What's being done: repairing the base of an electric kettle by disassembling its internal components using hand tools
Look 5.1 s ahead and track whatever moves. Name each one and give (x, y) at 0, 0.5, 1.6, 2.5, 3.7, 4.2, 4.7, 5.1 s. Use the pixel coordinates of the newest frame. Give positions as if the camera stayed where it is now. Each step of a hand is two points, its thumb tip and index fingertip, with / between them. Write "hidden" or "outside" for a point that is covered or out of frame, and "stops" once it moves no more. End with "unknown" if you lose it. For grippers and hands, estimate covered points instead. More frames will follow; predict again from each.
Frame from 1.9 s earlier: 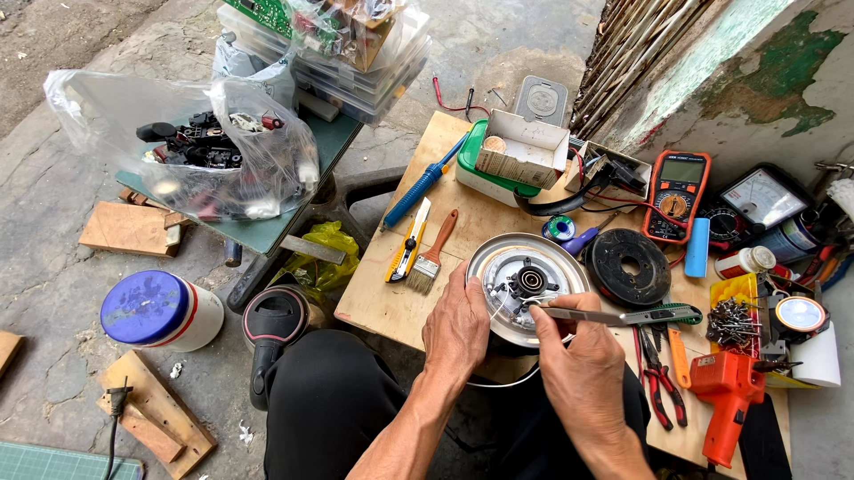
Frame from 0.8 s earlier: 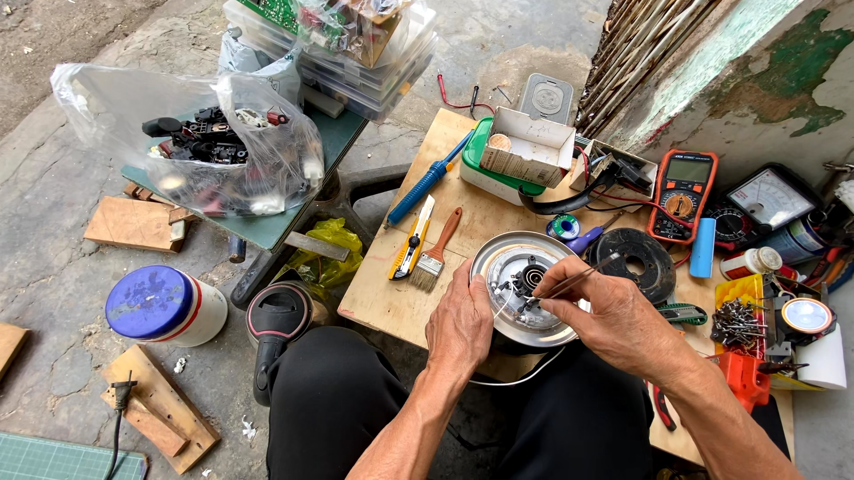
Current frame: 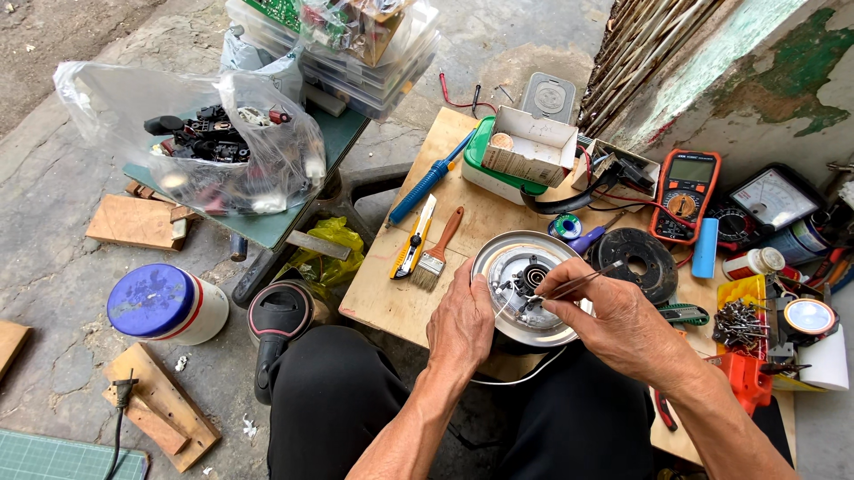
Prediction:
metal tweezers: (576, 283) (574, 276) (569, 274) (575, 278) (575, 282) (574, 314) (588, 293) (574, 287)
right hand: (545, 304)/(542, 293) (545, 299)/(541, 289) (543, 299)/(536, 288) (546, 302)/(542, 295) (541, 304)/(542, 292) (538, 312)/(557, 307) (554, 313)/(551, 297) (549, 306)/(539, 298)

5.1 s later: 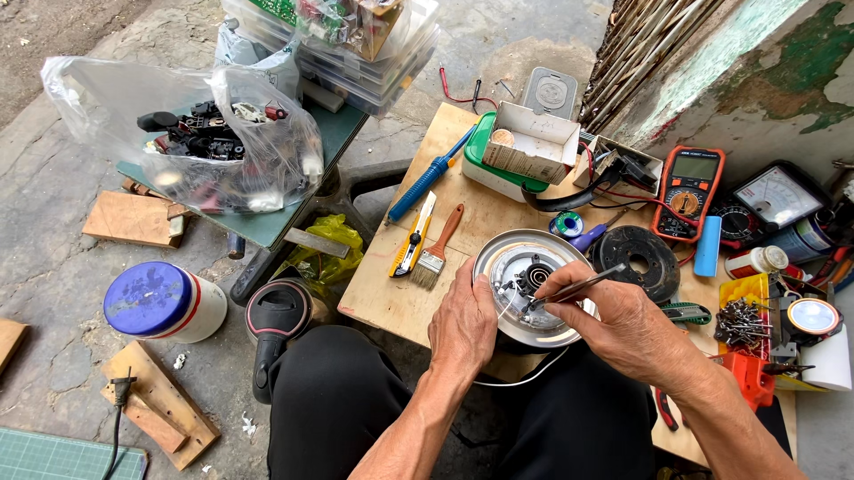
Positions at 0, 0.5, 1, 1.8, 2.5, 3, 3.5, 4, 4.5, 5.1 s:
metal tweezers: (578, 287) (572, 282) (572, 281) (572, 273) (588, 284) (582, 280) (590, 280) (608, 325) (617, 330) (621, 332)
left hand: (479, 277)/(474, 257) (479, 277)/(474, 257) (478, 276)/(474, 256) (479, 278)/(475, 260) (479, 278)/(473, 258) (485, 272)/(479, 268) (547, 272)/(490, 251) (544, 277)/(497, 257) (539, 273)/(484, 260) (545, 279)/(501, 267)
right hand: (552, 306)/(542, 298) (551, 303)/(540, 296) (549, 302)/(540, 296) (544, 297)/(539, 283) (556, 306)/(548, 292) (551, 305)/(543, 294) (546, 302)/(554, 289) (560, 312)/(579, 318) (564, 324)/(570, 312) (573, 321)/(580, 317)

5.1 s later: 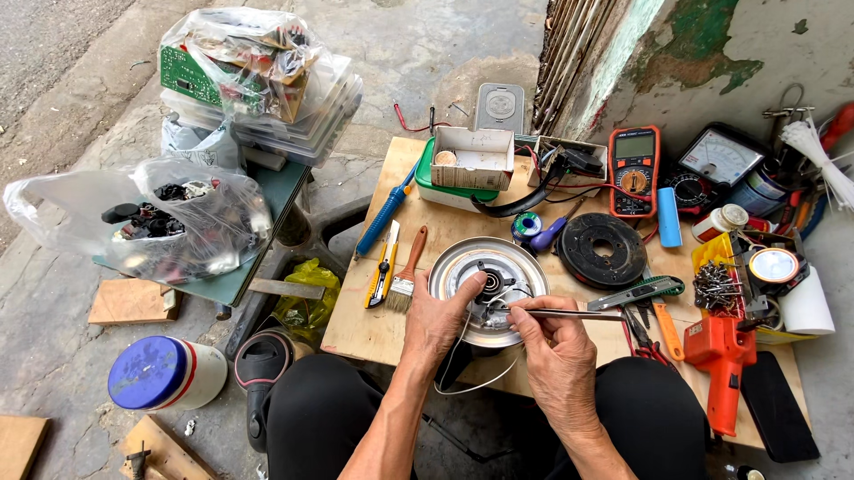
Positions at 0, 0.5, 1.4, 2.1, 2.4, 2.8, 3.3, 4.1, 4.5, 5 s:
metal tweezers: (560, 312) (557, 311) (558, 313) (524, 277) (523, 271) (516, 308) (532, 290) (529, 277) (529, 276) (504, 334)
left hand: (478, 276)/(448, 274) (477, 274)/(443, 269) stops
right hand: (516, 310)/(522, 305) (514, 314)/(520, 309) (515, 313)/(518, 310) (499, 303)/(503, 285) (503, 296)/(507, 280) (494, 316)/(506, 302) (511, 305)/(520, 294) (506, 301)/(510, 289) (506, 298)/(513, 285) (491, 319)/(503, 313)

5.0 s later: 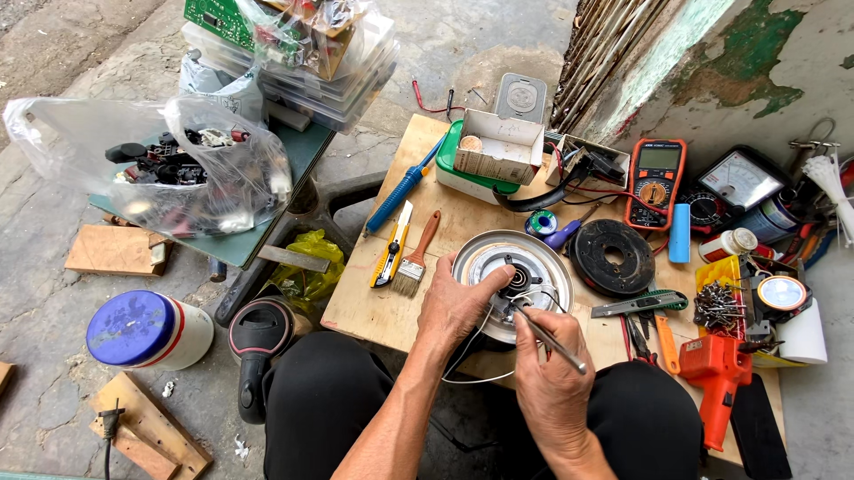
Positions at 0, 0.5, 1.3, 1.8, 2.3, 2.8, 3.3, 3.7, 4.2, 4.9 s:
metal tweezers: (547, 339) (634, 300) (599, 324) stops
orange-handled needle-nose pliers: (560, 344) (560, 344) (597, 328) (617, 396) (564, 402) (557, 369) (558, 350) (562, 347) (560, 347) (513, 361)
left hand: (508, 269)/(461, 255) (508, 266)/(450, 262) (496, 240)/(487, 244) (475, 250)/(479, 235) (482, 248)/(490, 238) (475, 238)/(477, 237) (474, 241)/(477, 238) (476, 243)/(477, 238) stops
right hand: (517, 319)/(532, 315) (613, 338)/(615, 336) (572, 336)/(583, 332) (578, 414)/(554, 404) (543, 416)/(521, 412) (546, 383)/(524, 391) (555, 366)/(539, 391) (560, 365)/(545, 388) (563, 364)/(545, 387) (505, 368)/(486, 377)

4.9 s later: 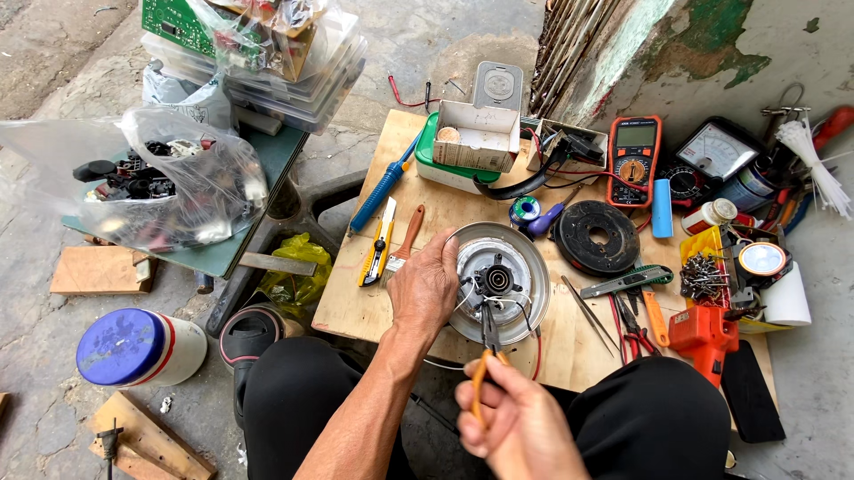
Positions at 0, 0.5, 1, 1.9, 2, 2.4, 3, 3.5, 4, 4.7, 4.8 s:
orange-handled needle-nose pliers: (491, 352) (492, 352) (531, 346) (532, 342) (532, 342) (533, 343) (531, 343) (534, 344) (535, 343) (499, 353) (488, 351)
right hand: (491, 358)/(473, 369) (489, 374)/(452, 374) (536, 351)/(513, 382) (538, 354)/(520, 367) (539, 354)/(520, 367) (537, 347)/(522, 369) (533, 350)/(517, 369) (538, 349)/(522, 371) (535, 343)/(521, 368) (496, 350)/(482, 367) (483, 344)/(464, 381)

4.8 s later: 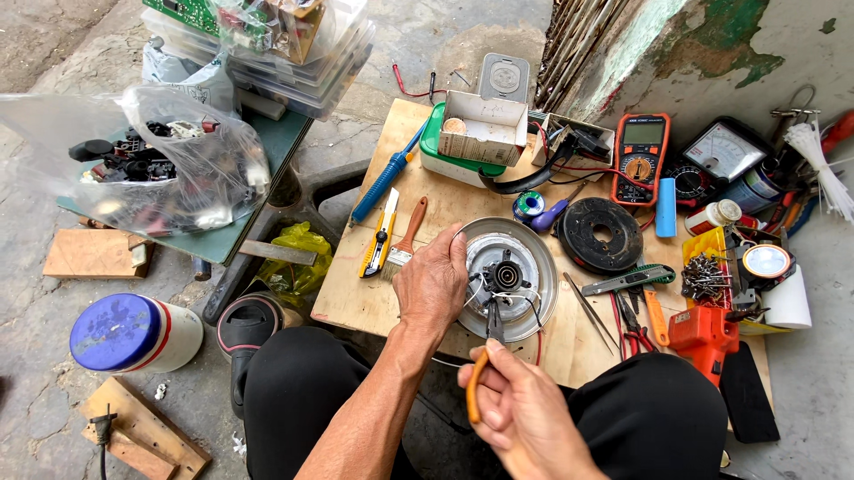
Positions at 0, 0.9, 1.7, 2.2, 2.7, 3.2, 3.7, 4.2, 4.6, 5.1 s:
orange-handled needle-nose pliers: (492, 347) (537, 340) (512, 344) (514, 351) (539, 343) (542, 337) (524, 344) (492, 351) (533, 350) (539, 344)
right hand: (487, 340)/(468, 376) (534, 341)/(527, 369) (503, 340)/(500, 361) (511, 356)/(488, 369) (532, 349)/(522, 371) (539, 342)/(528, 371) (511, 350)/(528, 371) (489, 342)/(467, 352) (526, 357)/(513, 379) (529, 352)/(523, 380)

